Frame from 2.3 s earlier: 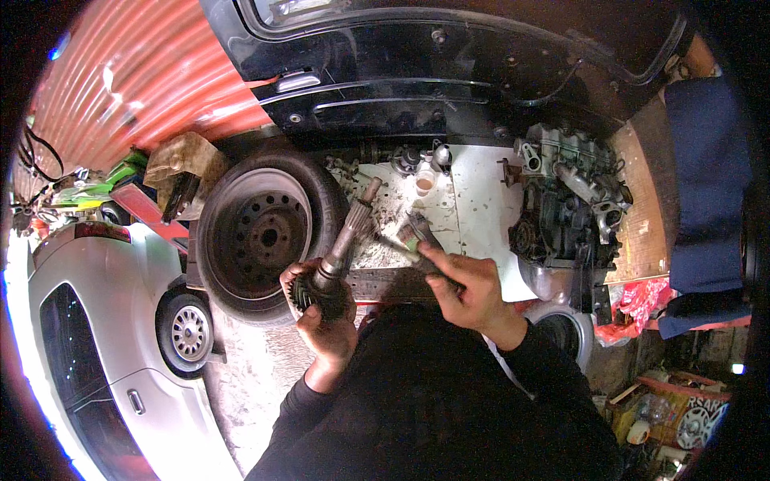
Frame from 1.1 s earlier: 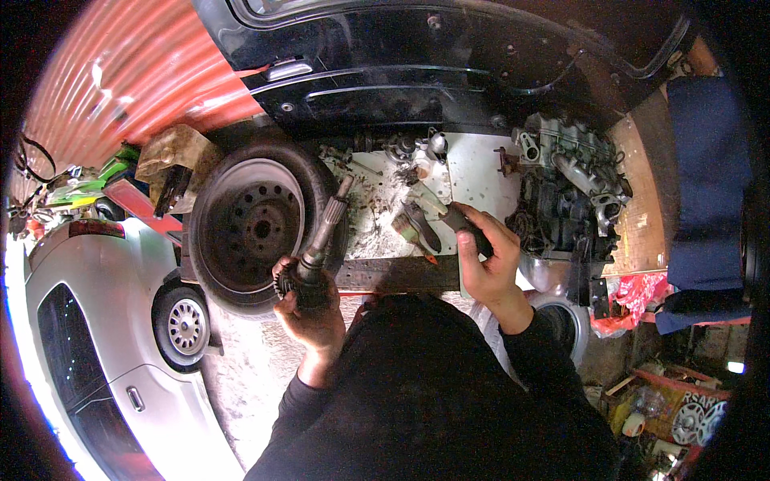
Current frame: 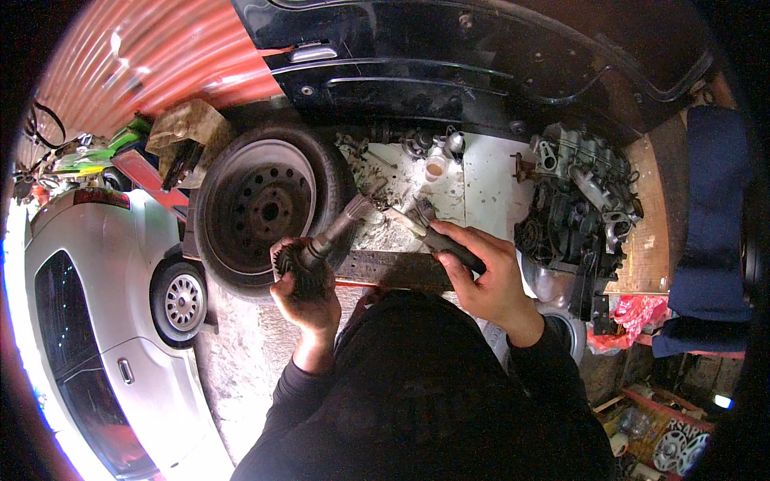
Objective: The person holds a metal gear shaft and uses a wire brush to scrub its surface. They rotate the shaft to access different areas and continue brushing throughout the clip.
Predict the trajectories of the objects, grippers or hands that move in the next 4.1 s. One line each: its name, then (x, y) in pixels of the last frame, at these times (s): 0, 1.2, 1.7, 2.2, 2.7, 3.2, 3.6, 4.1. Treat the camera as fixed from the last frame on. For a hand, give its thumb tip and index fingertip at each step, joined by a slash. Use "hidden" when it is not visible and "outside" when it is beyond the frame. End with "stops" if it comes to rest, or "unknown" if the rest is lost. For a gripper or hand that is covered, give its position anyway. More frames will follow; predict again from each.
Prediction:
metal gear shaft: (330, 236) (328, 226) (329, 226) (319, 232) (305, 231) (329, 227) (352, 216) (344, 218)
dark-handled wire brush: (433, 238) (400, 248) (421, 236) (395, 256) (405, 241) (442, 228) (419, 238) (430, 233)
left hand: (277, 277)/(287, 239) (280, 267)/(296, 235) (287, 274)/(284, 234) (295, 289)/(270, 247) (285, 292)/(249, 246) (290, 235)/(321, 220) (319, 238)/(323, 223) (318, 251)/(303, 224)
right hand: (444, 257)/(436, 225) (414, 265)/(398, 227) (423, 264)/(403, 228) (412, 267)/(395, 228) (410, 265)/(391, 224) (435, 254)/(434, 218) (422, 250)/(414, 218) (426, 252)/(418, 221)

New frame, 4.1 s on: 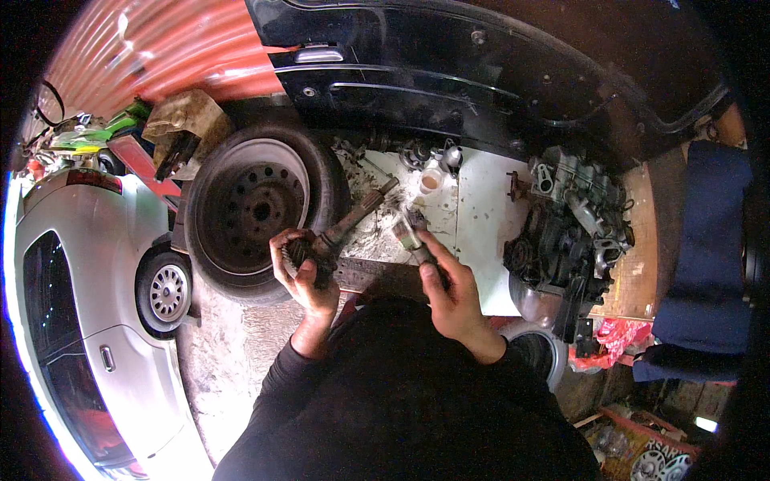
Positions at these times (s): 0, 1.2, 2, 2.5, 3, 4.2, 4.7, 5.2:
metal gear shaft: (337, 231) (332, 232) (330, 231) (337, 234) (348, 238) (334, 239) (314, 233) (297, 231)
dark-handled wire brush: (422, 253) (425, 236) (412, 252) (432, 227) (433, 255) (423, 254) (459, 217) (436, 239)
left hand: (309, 263)/(296, 233) (325, 284)/(278, 246) (333, 277)/(290, 249) (340, 280)/(308, 254) (347, 282)/(324, 262) (330, 288)/(309, 269) (314, 290)/(267, 253) (294, 297)/(238, 253)
right hand: (416, 272)/(411, 240) (423, 263)/(414, 228) (425, 260)/(413, 222) (439, 245)/(430, 211) (447, 264)/(434, 225) (439, 257)/(424, 224) (465, 235)/(450, 197) (438, 257)/(422, 221)

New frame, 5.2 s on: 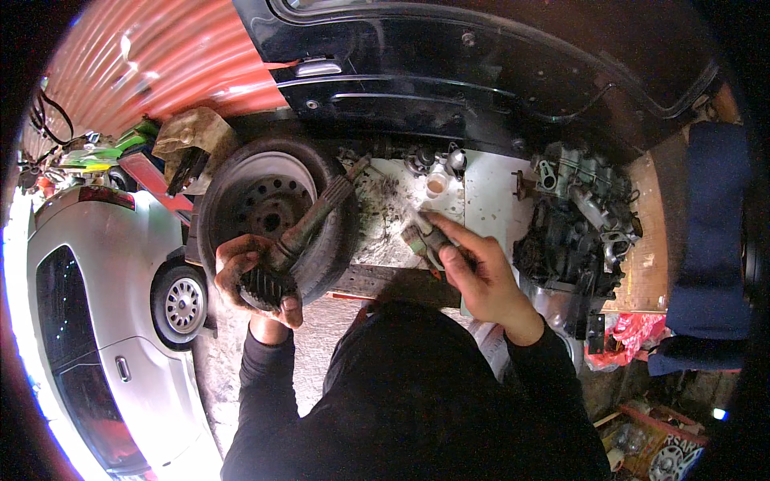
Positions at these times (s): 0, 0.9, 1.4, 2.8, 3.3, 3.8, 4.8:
metal gear shaft: (300, 236) (333, 234) (345, 234) (344, 232) (347, 237) (356, 240) (349, 240)
dark-handled wire brush: (434, 237) (423, 237) (427, 219) (425, 229) (416, 239) (424, 226) (432, 227)
left hand: (299, 297)/(246, 258) (295, 253)/(339, 240) (310, 254)/(355, 248) (305, 250)/(347, 237) (318, 254)/(358, 250) (324, 259)/(363, 261) (302, 261)/(344, 248)
right hand: (436, 254)/(420, 221) (437, 250)/(414, 223) (436, 239)/(406, 209) (434, 245)/(407, 220) (435, 254)/(408, 219) (433, 261)/(399, 230) (436, 252)/(409, 214)

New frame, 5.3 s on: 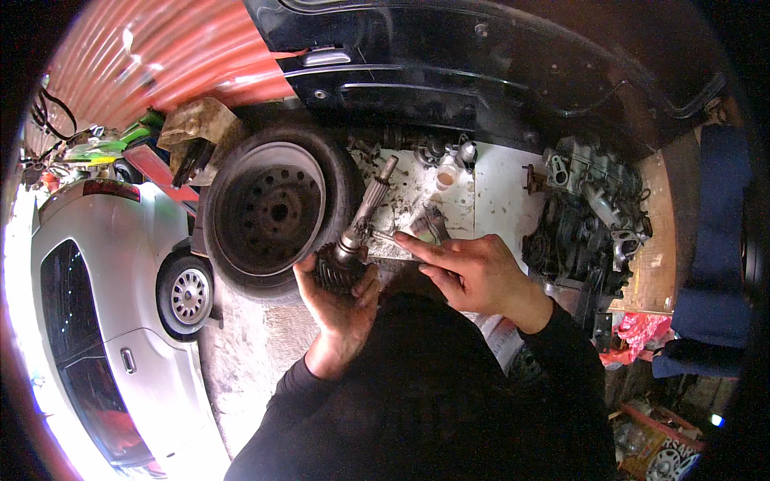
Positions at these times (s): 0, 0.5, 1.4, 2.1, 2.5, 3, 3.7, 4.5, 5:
metal gear shaft: (357, 228) (347, 226) (321, 223) (329, 210) (327, 212) (329, 214) (321, 208) (322, 216) (332, 215)
dark-handled wire brush: (417, 253) (432, 233) (418, 231) (423, 224) (434, 218) (438, 214) (447, 193) (447, 191) (449, 180)
left hand: (306, 251)/(347, 238) (293, 251)/(323, 231) (326, 280)/(271, 259) (293, 275)/(297, 283) (289, 274)/(302, 288) (302, 266)/(317, 279) (299, 264)/(320, 277) (299, 270)/(317, 285) (309, 255)/(328, 271)
right hand: (436, 257)/(407, 222) (439, 250)/(417, 210) (419, 257)/(403, 201) (441, 246)/(429, 188) (444, 237)/(432, 176) (443, 253)/(421, 196) (447, 231)/(423, 173) (462, 214)/(434, 154) (456, 221)/(417, 174)

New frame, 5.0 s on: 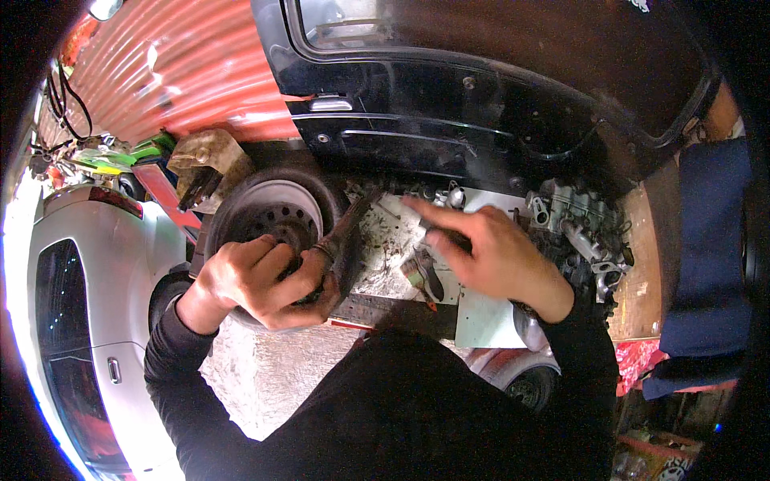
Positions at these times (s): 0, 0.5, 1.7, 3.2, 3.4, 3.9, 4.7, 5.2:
metal gear shaft: (330, 245) (323, 233) (361, 281) (355, 276) (359, 271) (365, 273) (347, 255) (341, 257)
dark-handled wire brush: (427, 220) (438, 197) (409, 247) (398, 288) (404, 287) (415, 289) (455, 261) (472, 230)
left hand: (309, 278)/(323, 291) (318, 281)/(296, 258) (376, 278)/(403, 304) (318, 256)/(368, 248) (322, 257)/(368, 252) (322, 257)/(361, 252) (294, 275)/(318, 253) (291, 284)/(304, 254)
right hand: (433, 254)/(401, 215) (440, 224)/(425, 177) (429, 252)/(389, 238) (413, 294)/(388, 264) (419, 293)/(394, 262) (428, 295)/(406, 269) (448, 277)/(434, 242) (468, 252)/(457, 214)

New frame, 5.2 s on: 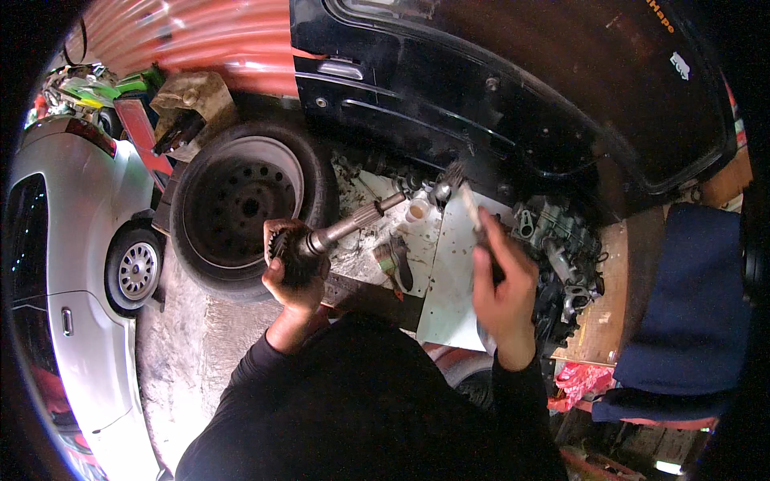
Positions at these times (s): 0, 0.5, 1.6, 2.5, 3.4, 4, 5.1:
metal gear shaft: (332, 233) (337, 238) (339, 248) (350, 256) (333, 246) (363, 258) (346, 272)
dark-handled wire brush: (480, 233) (430, 263) (437, 232) (433, 257) (415, 292) (429, 273) (421, 297)
left hand: (272, 255)/(289, 222) (278, 244)/(312, 224) (302, 242)/(356, 245) (299, 245)/(335, 238) (282, 241)/(328, 230) (318, 252)/(361, 257) (315, 255)/(367, 268)
right hand: (471, 254)/(469, 214) (427, 281)/(419, 254) (441, 255)/(428, 224) (444, 271)/(428, 238) (419, 313)/(401, 279) (434, 287)/(424, 261) (420, 304)/(413, 274)

